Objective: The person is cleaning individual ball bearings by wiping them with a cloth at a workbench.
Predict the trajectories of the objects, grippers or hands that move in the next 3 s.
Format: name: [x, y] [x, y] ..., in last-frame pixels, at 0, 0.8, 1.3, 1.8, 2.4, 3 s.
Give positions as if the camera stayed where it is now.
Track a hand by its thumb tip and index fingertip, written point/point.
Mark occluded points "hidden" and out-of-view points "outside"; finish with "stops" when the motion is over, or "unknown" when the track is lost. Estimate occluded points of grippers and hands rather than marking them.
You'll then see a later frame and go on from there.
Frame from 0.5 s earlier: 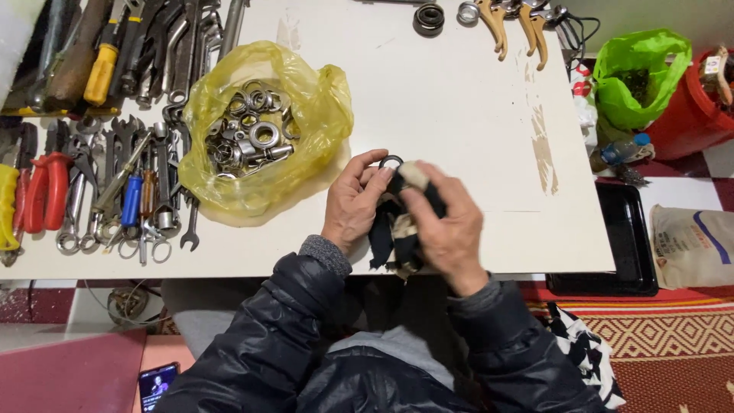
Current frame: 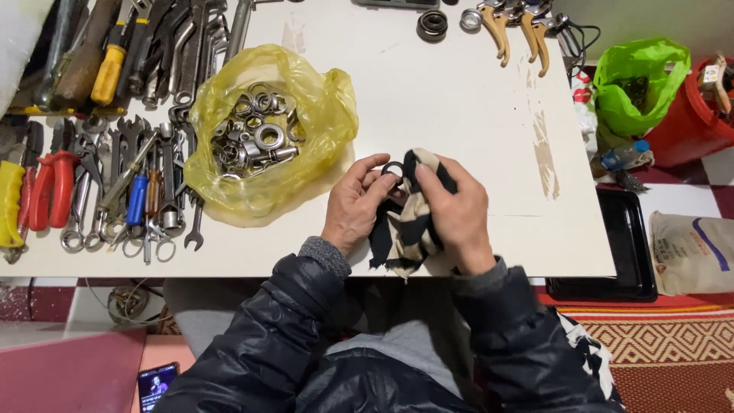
right hand: [416, 165]/[424, 155] [403, 192]/[407, 167] [427, 160]/[431, 150] [418, 161]/[424, 149] [421, 162]/[428, 147] [398, 187]/[405, 171]

